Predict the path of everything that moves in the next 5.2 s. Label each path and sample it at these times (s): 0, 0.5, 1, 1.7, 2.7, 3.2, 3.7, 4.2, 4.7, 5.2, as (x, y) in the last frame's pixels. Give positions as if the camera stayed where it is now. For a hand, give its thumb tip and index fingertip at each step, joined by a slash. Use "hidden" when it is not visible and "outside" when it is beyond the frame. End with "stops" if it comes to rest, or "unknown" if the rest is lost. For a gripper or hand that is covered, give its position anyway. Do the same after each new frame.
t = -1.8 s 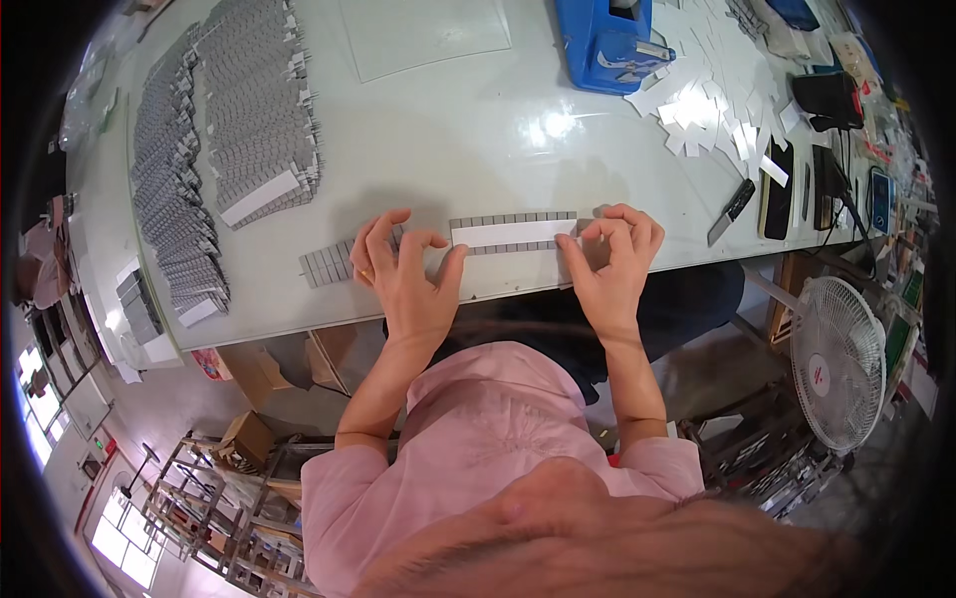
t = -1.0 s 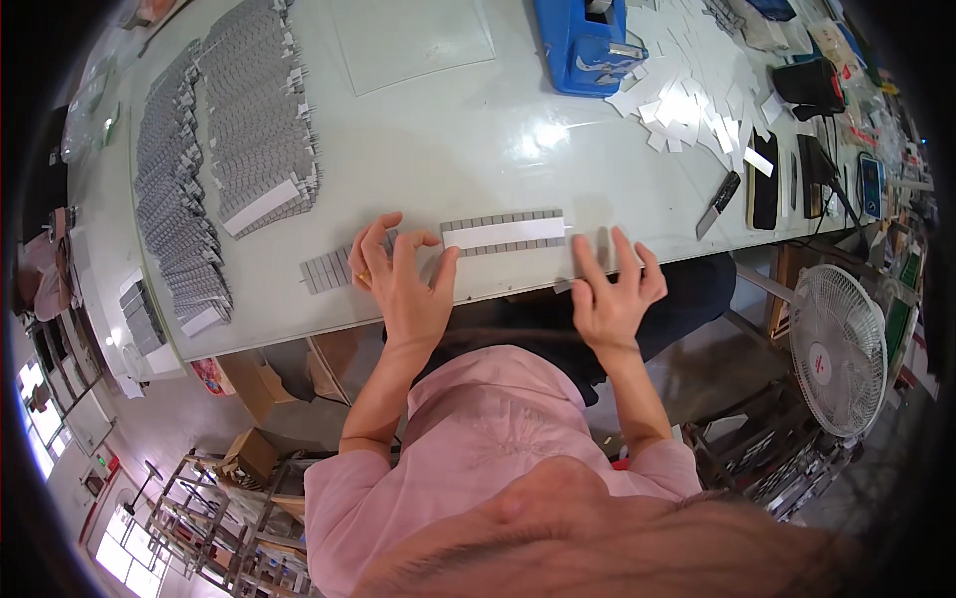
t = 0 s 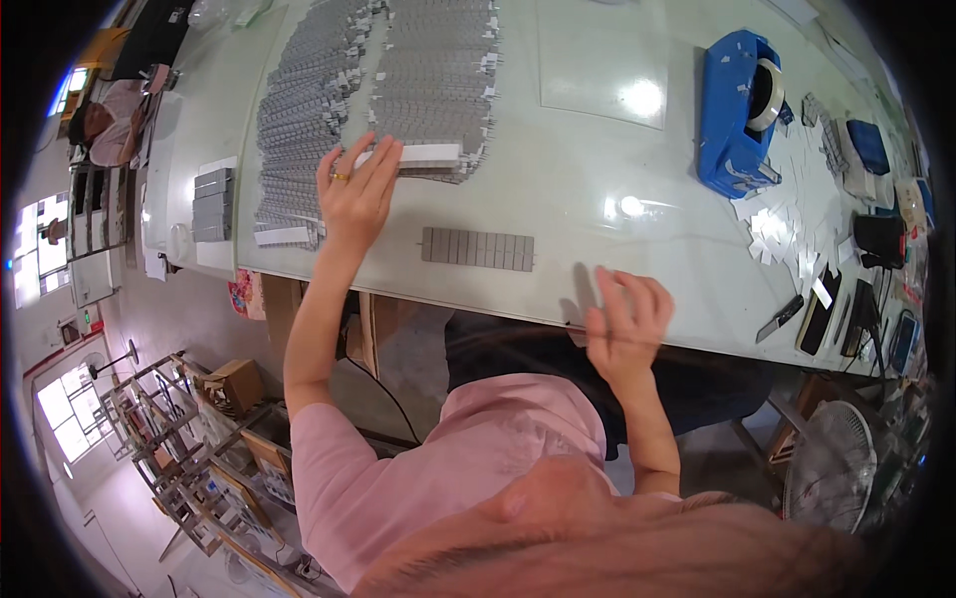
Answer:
gray segmented strip: (478, 248) (478, 248) (478, 248) (478, 248) (483, 249) (484, 250) (507, 254) (609, 278) stops
white paper strip: hidden hidden hidden hidden hidden hidden hidden hidden (734, 271) (690, 304)
left hand: (391, 167)/(397, 141) (407, 262)/(409, 241) (418, 273)/(421, 245) (491, 271)/(487, 239) (527, 274)/(538, 234) (429, 274)/(421, 245) (433, 277)/(423, 245) (414, 279)/(407, 241) (531, 309)/(536, 274) (545, 299)/(553, 267)
right hand: (592, 306)/(601, 272) (548, 289)/(547, 259) (553, 285)/(554, 258) (554, 278)/(557, 251) (546, 264)/(547, 256) (551, 260)/(550, 255) (573, 264)/(575, 257) (671, 300)/(674, 292) (665, 340)/(707, 305) (729, 328)/(730, 320)

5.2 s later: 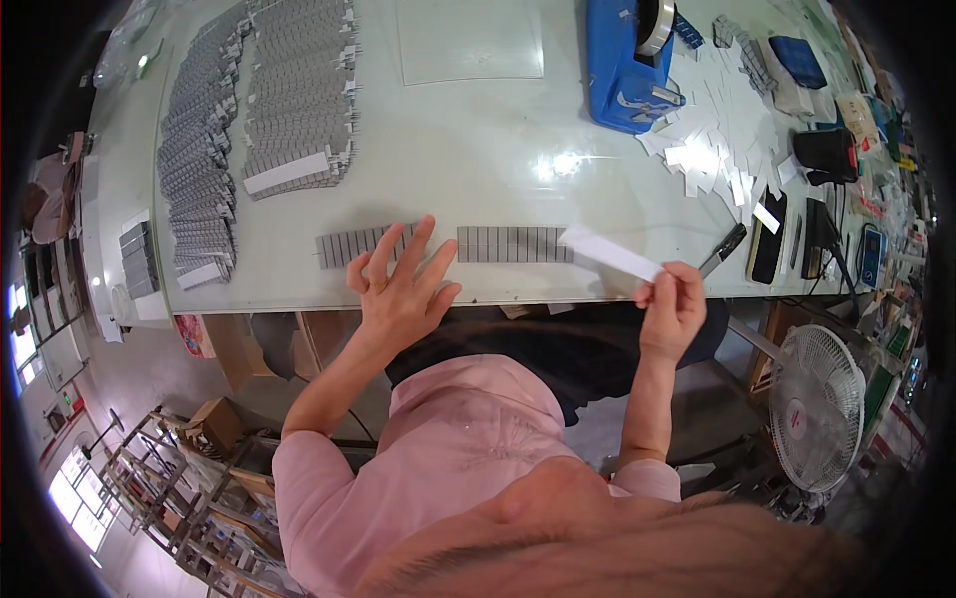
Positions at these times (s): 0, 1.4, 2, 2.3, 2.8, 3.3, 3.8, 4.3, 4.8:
white paper strip: (612, 254) (511, 243) stops
left hand: (452, 280)/(450, 246) (451, 285)/(453, 249) (450, 291)/(454, 254) (492, 307)/(497, 269) (500, 304)/(507, 268) (486, 306)/(493, 273) (486, 300)/(487, 265) (481, 301)/(480, 267) (457, 292)/(464, 255)
right hand: (662, 272)/(662, 263) (571, 247)/(571, 236) (582, 253)/(586, 243) (515, 282)/(514, 269) (527, 280)/(523, 266) (523, 279)/(524, 265) (505, 277)/(503, 263) (498, 278)/(495, 263) (637, 163)/(651, 140)

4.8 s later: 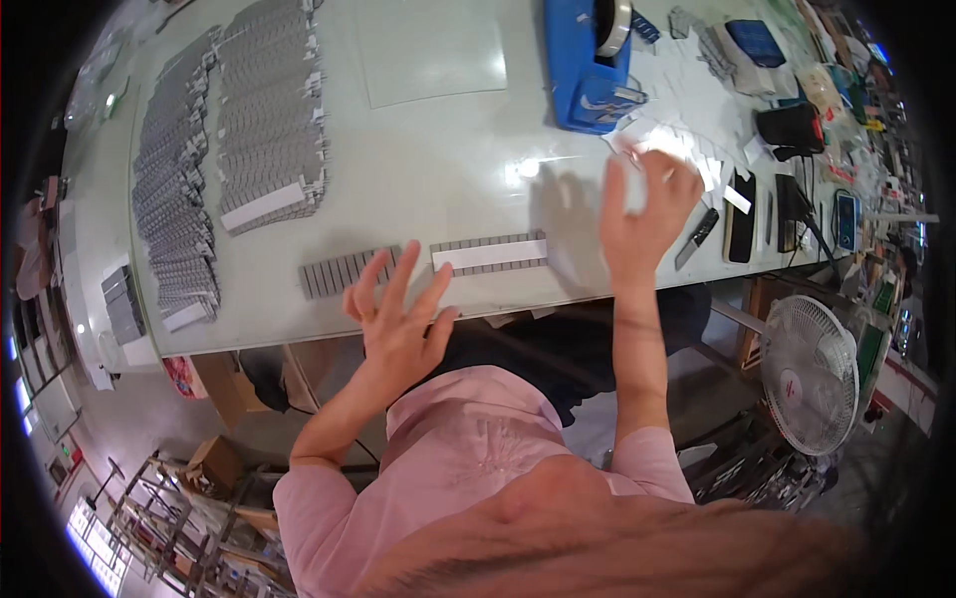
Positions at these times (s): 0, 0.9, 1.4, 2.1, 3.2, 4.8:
left hand: (444, 308)/(449, 272) (623, 106)/(620, 106) (559, 192)/(553, 178) (487, 312)/(489, 306) (448, 277)/(442, 280) (501, 316)/(494, 258)
right hand: (610, 165)/(621, 141) (620, 211)/(621, 209) (615, 257)/(615, 246) (552, 284)/(554, 277) (546, 262)/(557, 263) (583, 287)/(589, 250)

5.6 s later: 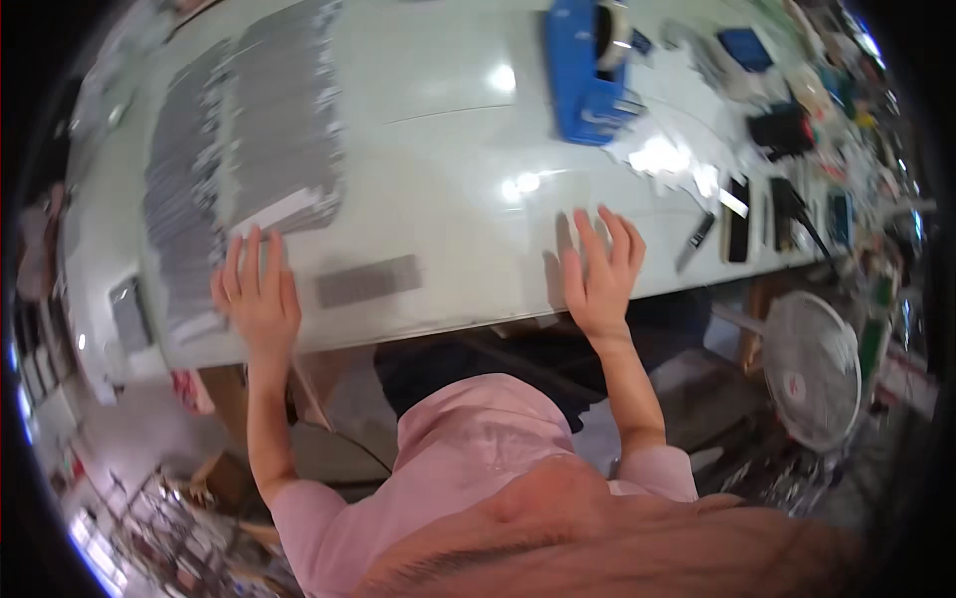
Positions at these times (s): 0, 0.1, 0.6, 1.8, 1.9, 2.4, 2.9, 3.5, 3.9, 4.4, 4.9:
gray segmented strip: (367, 281) (367, 281) (373, 277) (493, 253) stops
white paper strip: hidden hidden (599, 236) (587, 241) (561, 254) (497, 262) (489, 260) stops
left hand: (282, 267)/(278, 234) (373, 300)/(375, 267) (456, 303)/(436, 264) (447, 289)/(437, 258) (448, 290)/(439, 259) (442, 305)/(432, 272) (437, 305)/(435, 272) (434, 304)/(431, 272) (436, 310)/(435, 277) (523, 306)/(530, 275) (518, 305)/(527, 275)
right hand: (570, 254)/(579, 217) (602, 205)/(625, 171) (546, 312)/(579, 259) (638, 257)/(633, 251) (611, 255)/(606, 251) (551, 250)/(547, 248) (541, 250)/(537, 249) (543, 253)/(541, 239) (566, 254)/(565, 241) (554, 286)/(547, 271) (550, 287)/(545, 271)

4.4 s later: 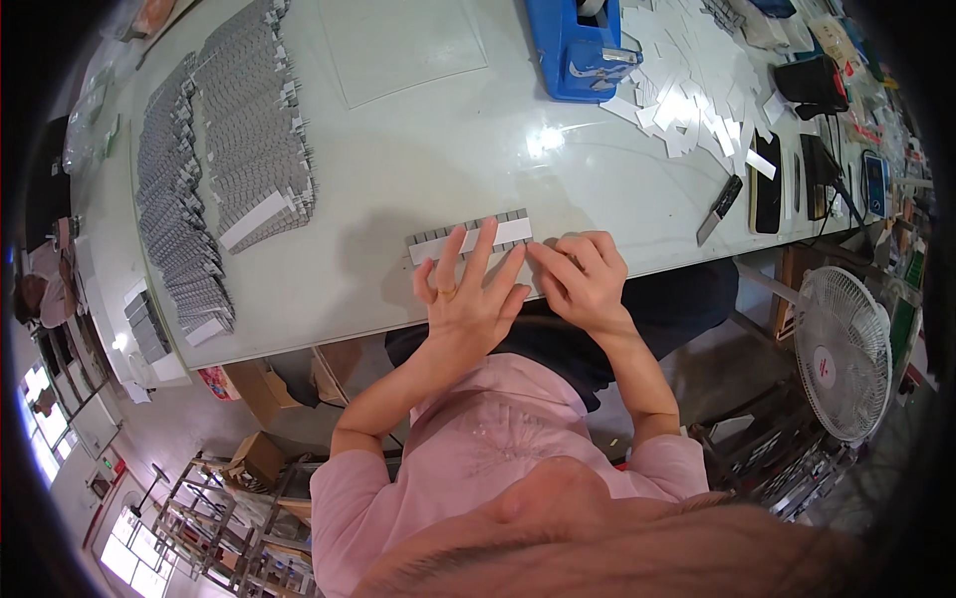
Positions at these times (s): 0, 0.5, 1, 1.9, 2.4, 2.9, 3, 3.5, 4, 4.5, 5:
gray segmented strip: (469, 239) (469, 239) (469, 239) (469, 239) (469, 239) (469, 239) (468, 229) (499, 272) (498, 258) (552, 289) (766, 67)
white paper strip: (469, 241) (469, 241) (469, 241) (469, 241) (482, 238) (419, 262) (352, 263) (389, 273) (370, 278) stops
left hand: (517, 286)/(521, 252) (512, 284)/(518, 253) (507, 287)/(510, 254) (475, 301)/(476, 272) (482, 252)/(477, 229) (413, 274)/(404, 268) (358, 276)/(344, 267) (386, 274)/(376, 263) (531, 304)/(531, 264) (519, 305)/(526, 271) (483, 269)/(479, 245)
right hand: (550, 261)/(538, 247) (546, 263)/(536, 248) (540, 266)/(525, 249) (516, 274)/(499, 257) (560, 238)/(560, 220) (522, 259)/(522, 211) (483, 293)/(479, 210) (541, 300)/(550, 245) (576, 264)/(571, 264) (595, 281)/(595, 278) (800, 63)/(799, 73)

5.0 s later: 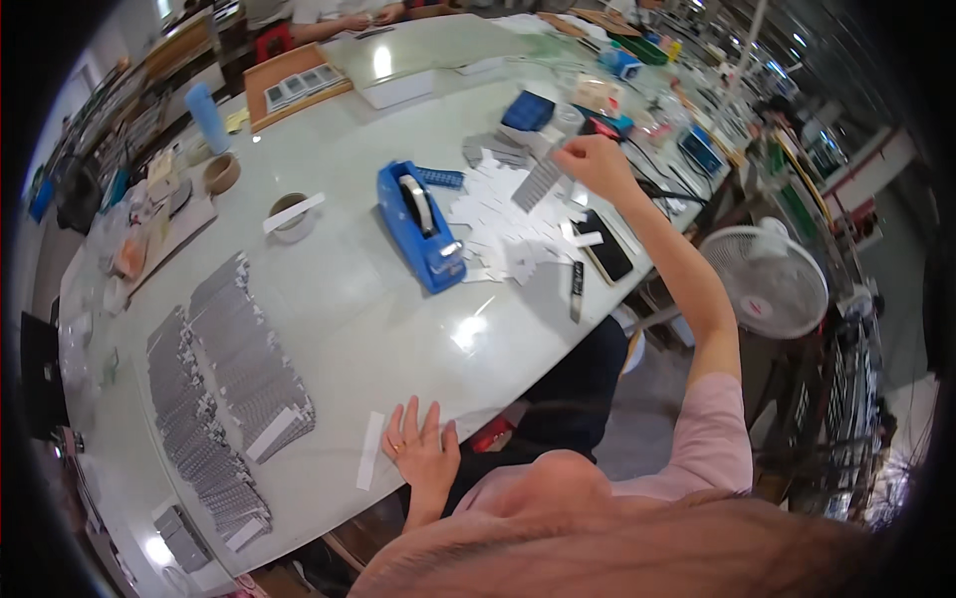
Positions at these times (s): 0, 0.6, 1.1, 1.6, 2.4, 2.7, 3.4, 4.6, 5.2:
gray segmented strip: (538, 181) (499, 138) hidden hidden hidden hidden hidden hidden hidden
clear plate with stacked gray strips: (182, 538) (182, 538) (182, 538) (182, 538) (182, 538) (182, 538) (185, 523) (196, 513) (209, 551)
left hand: (447, 425)/(435, 409) (448, 439)/(439, 423) (451, 416)/(439, 404) (452, 413)/(443, 406) (357, 484)/(342, 476) (253, 581)/(251, 587) (218, 562)/(228, 564) (244, 544)/(240, 542) (247, 588)/(243, 584)
right hand: (554, 157)/(562, 160) (517, 130)/(533, 137) (549, 202)/(541, 188) (480, 366)/(462, 315) (336, 246)/(363, 196) (344, 226)/(360, 195) (347, 223)/(356, 197) (381, 206)/(382, 194) (341, 232)/(351, 203)

